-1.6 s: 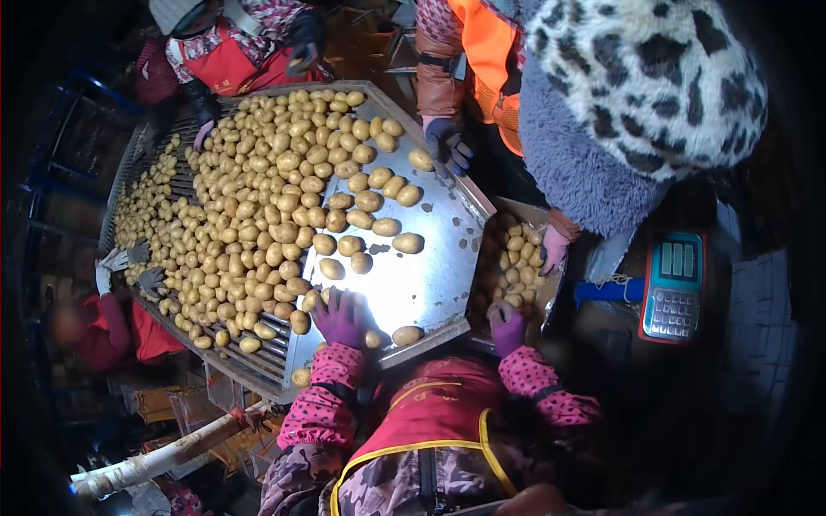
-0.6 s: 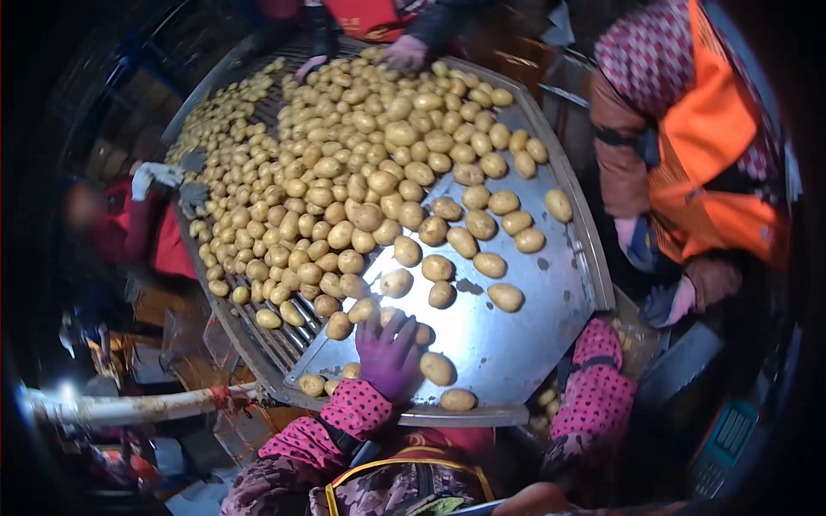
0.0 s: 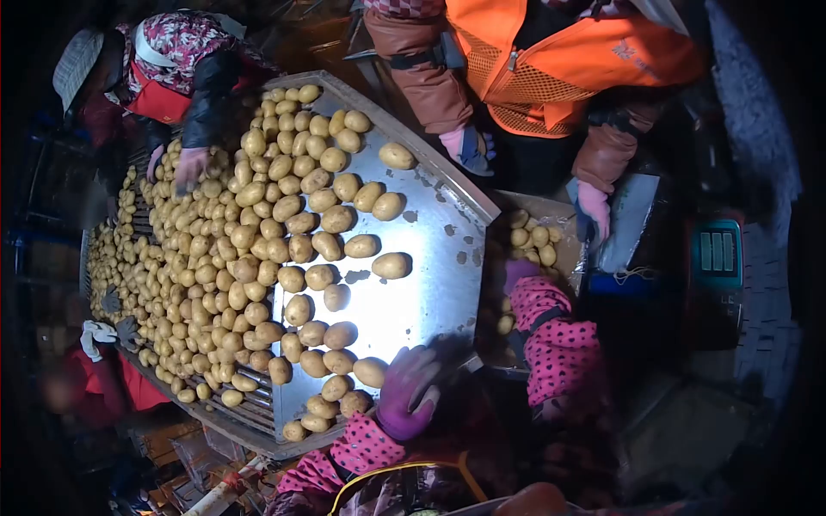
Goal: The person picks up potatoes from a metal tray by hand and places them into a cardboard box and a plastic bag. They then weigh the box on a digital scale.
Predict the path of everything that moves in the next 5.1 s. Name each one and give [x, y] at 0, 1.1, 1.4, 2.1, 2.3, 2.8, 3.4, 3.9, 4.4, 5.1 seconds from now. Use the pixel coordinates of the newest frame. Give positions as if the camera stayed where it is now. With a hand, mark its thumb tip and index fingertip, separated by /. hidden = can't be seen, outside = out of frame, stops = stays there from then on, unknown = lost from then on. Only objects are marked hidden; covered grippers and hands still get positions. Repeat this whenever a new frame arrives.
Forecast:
handful of yellow potatoes: hidden [505, 404] [503, 399] [504, 372] [506, 365] [527, 340] [520, 355] [509, 401] [493, 408] [487, 420]
left hand: [430, 394]/[436, 365] [512, 384]/[523, 379] [504, 373]/[522, 369] [490, 350]/[514, 346] [486, 345]/[515, 342] [497, 327]/[525, 318] [496, 344]/[518, 335] [488, 383]/[509, 377] [482, 409]/[488, 399] [465, 403]/[486, 398]
right hand: [511, 278]/[511, 268] [530, 384]/[527, 369] [522, 325]/[526, 302] [522, 298]/[523, 274] [520, 300]/[521, 284] [568, 312]/[555, 316] [524, 379]/[527, 355] [528, 376]/[533, 348] [506, 339]/[501, 321] [510, 377]/[512, 363]

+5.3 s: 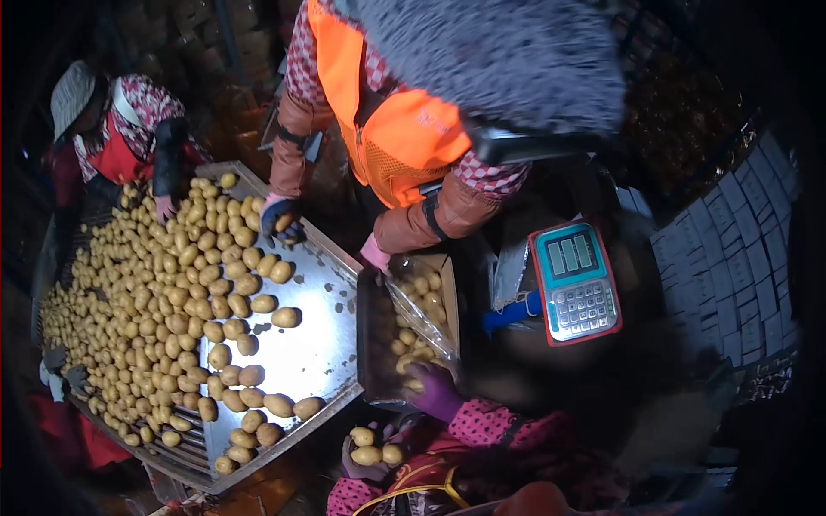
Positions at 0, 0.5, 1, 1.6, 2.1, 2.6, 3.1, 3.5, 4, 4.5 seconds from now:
handful of yellow potatoes: [373, 449] [359, 451] [355, 461] [348, 464] [346, 454] [340, 454] [358, 440] [358, 449] [363, 440] [361, 448]
pair of yellow potatoes: hidden hidden hidden hidden hidden hidden hidden [394, 352] [442, 416] [450, 405]
left hand: [347, 435]/[371, 426] [330, 442]/[353, 429] [328, 449]/[353, 437] [332, 459]/[347, 451] [338, 452]/[341, 443] [327, 453]/[334, 441] [352, 442]/[349, 431] [342, 438]/[357, 431] [339, 421]/[362, 425] [337, 428]/[364, 426]
right hand: [402, 391]/[405, 370] [373, 456]/[362, 434] [404, 403]/[401, 394] [397, 379]/[394, 372] [383, 368]/[386, 356] [391, 365]/[392, 354] [368, 315]/[371, 303] [392, 359]/[390, 346] [442, 400]/[426, 394] [441, 388]/[432, 383]

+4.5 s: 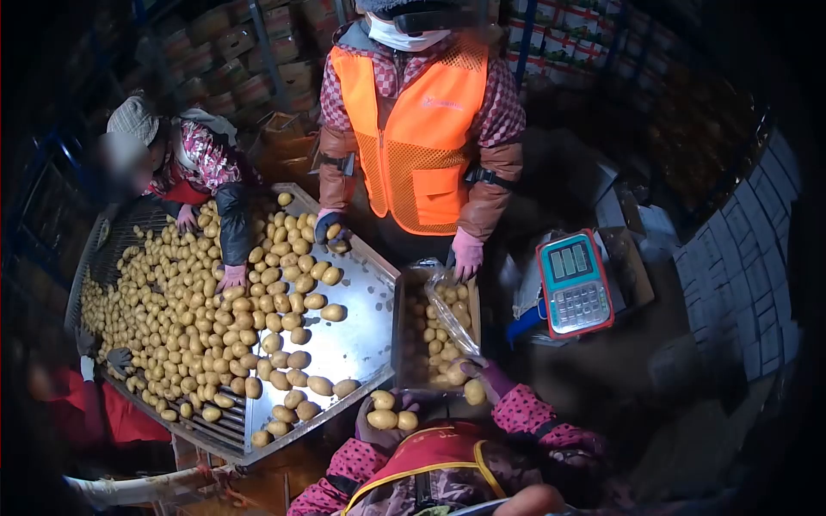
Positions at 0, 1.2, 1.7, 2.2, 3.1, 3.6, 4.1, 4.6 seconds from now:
handful of yellow potatoes: [388, 413] [384, 405] [384, 402] [346, 432] [215, 511] hidden hidden hidden
pair of yellow potatoes: [466, 383] [431, 366] [423, 376] [368, 414] [264, 504] [268, 515] hidden hidden
round yellow potato: hidden [380, 346] [348, 333] stops
left hand: [370, 394]/[393, 395] [365, 387]/[386, 384] [373, 384]/[385, 385] [336, 428]/[351, 418] [212, 515]/[214, 506] [255, 502]/[273, 498] [253, 453]/[275, 450] [357, 433]/[376, 440]
right hand: [459, 366]/[452, 365] [425, 348]/[424, 340] [419, 377]/[423, 356] [367, 423]/[353, 403] [263, 510]/[259, 492] outside/[263, 503] [353, 485]/[354, 471] [425, 441]/[423, 428]

